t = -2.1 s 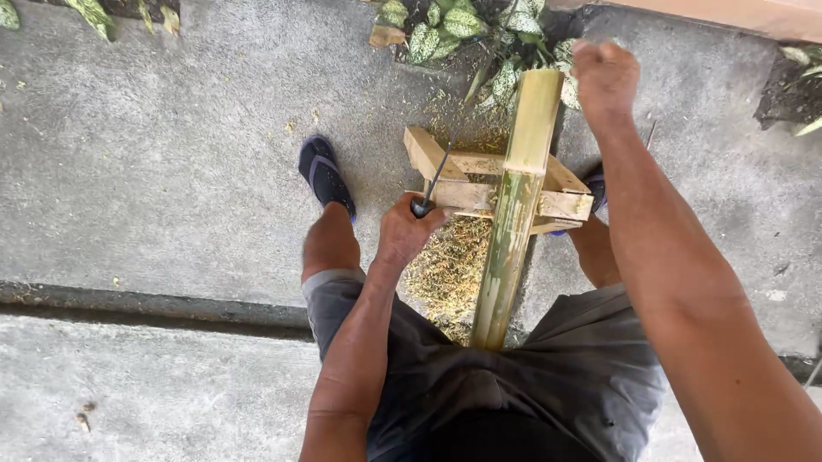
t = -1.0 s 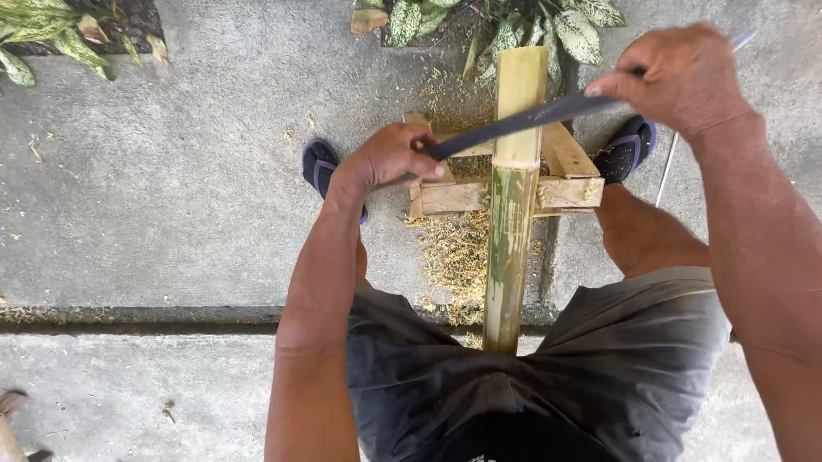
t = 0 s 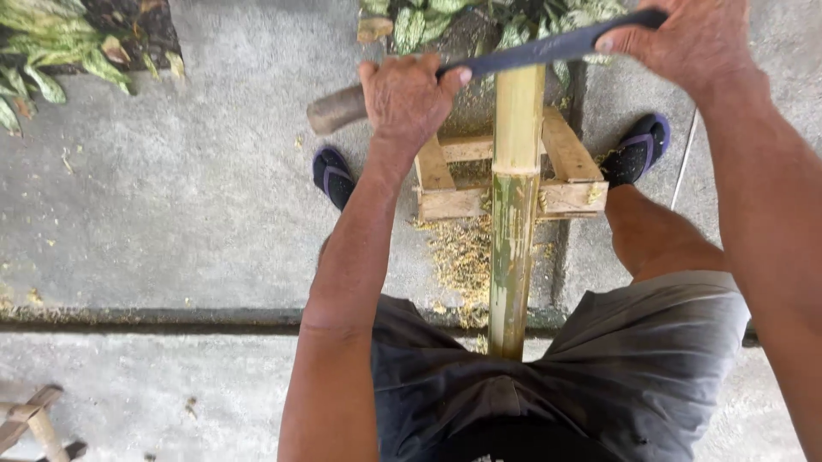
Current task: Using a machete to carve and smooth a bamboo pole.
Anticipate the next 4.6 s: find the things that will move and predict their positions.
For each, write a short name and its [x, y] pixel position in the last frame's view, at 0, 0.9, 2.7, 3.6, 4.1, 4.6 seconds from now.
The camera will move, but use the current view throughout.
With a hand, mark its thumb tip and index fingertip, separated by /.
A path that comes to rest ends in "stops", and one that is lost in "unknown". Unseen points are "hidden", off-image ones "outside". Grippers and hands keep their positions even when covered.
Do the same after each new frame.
machete with wooden handle: [533, 53] [528, 53] [529, 99] [519, 162] [495, 161] [546, 157]
left hand: [470, 76]/[433, 91] [469, 79]/[434, 102] [465, 123]/[427, 130] [447, 186]/[421, 182] [418, 183]/[391, 185] [459, 170]/[433, 174]
right hand: [606, 61]/[637, 35] [616, 63]/[652, 56] unknown

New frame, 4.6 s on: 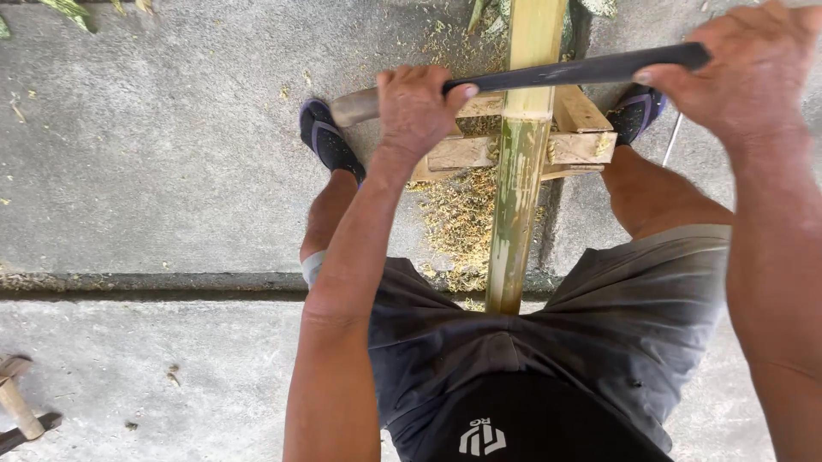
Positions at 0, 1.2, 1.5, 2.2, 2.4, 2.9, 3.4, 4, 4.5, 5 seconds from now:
machete with wooden handle: [565, 73] [582, 89] [582, 86] [581, 80] [572, 106] [568, 111] [570, 56] [580, 84] [573, 99] [565, 50]
left hand: [473, 88]/[443, 95] [500, 89]/[475, 95] [495, 91]/[471, 97] [492, 90]/[466, 97] [490, 104]/[464, 100] [488, 132]/[440, 126] [491, 82]/[443, 84] [487, 102]/[443, 101] [491, 112]/[444, 105] [460, 110]/[442, 75]
right hand: [648, 81]/[699, 74] [681, 110]/[734, 109] [686, 110]/[738, 115] [662, 123]/[727, 137] [663, 136]/[711, 130] [645, 136]/[680, 124] [651, 78]/[689, 64] [636, 93]/[686, 84] [637, 113]/[679, 97] [637, 63]/[662, 43]

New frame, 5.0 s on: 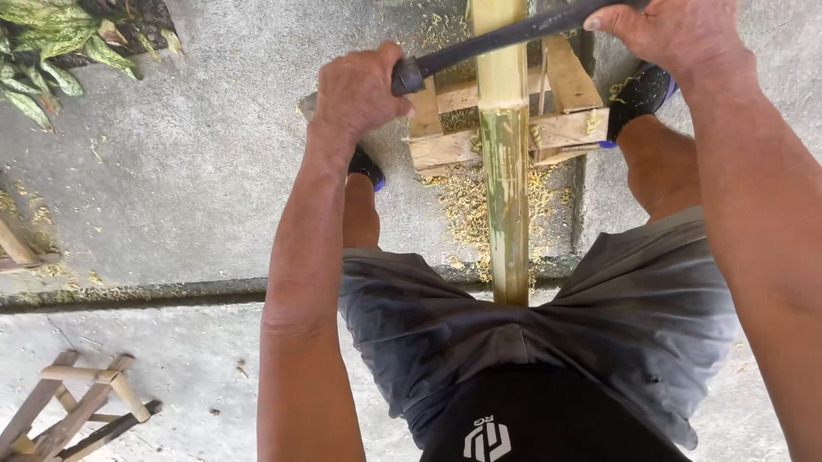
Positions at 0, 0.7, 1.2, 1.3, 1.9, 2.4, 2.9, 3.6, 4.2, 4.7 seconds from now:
machete with wooden handle: [520, 32] [517, 31] [514, 75] [519, 69] [523, 96] [524, 86] stops
left hand: [420, 108]/[399, 77] [397, 94]/[390, 88] [439, 123]/[400, 127] [439, 110]/[396, 120] [446, 111]/[400, 117] [450, 110]/[401, 120] [448, 108]/[404, 126] [452, 115]/[404, 135] [449, 115]/[405, 133] [443, 120]/[401, 143]
right hand: [604, 32]/[634, 5] [580, 37]/[623, 36] [592, 82]/[624, 58] [588, 87]/[622, 69] [595, 84]/[633, 79] [602, 98]/[633, 76] [595, 100]/[629, 78] [595, 88]/[622, 78] [600, 98]/[630, 78] [591, 91]/[623, 70]

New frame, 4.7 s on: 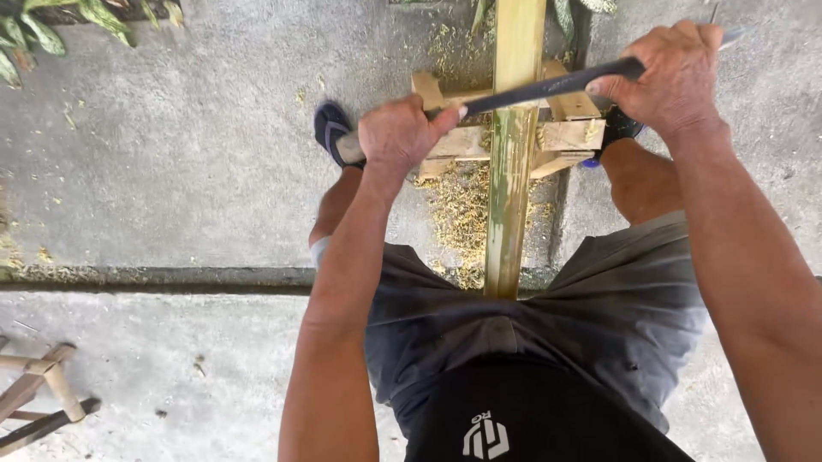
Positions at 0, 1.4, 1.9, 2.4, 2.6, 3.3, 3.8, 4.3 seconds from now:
machete with wooden handle: [537, 90] [467, 165] [468, 165] [464, 171] [463, 169] [461, 179] [468, 147] [475, 133]
bamboo pole: [512, 136] [512, 136] [512, 136] [512, 136] [512, 136] [529, 145] [534, 142] [538, 132]
left hand: [460, 114]/[415, 134] [491, 243]/[473, 233] [489, 247]/[478, 237] [489, 245]/[479, 237] [491, 244]/[479, 236] [489, 256]/[479, 250] [497, 243]/[485, 234] [501, 230]/[488, 222]
right hand: [594, 103]/[623, 87] [545, 145]/[549, 122] [482, 155]/[492, 110] [584, 131]/[608, 76] [607, 156]/[640, 116] [508, 221]/[518, 190] [509, 219]/[511, 196] [506, 206]/[530, 188]

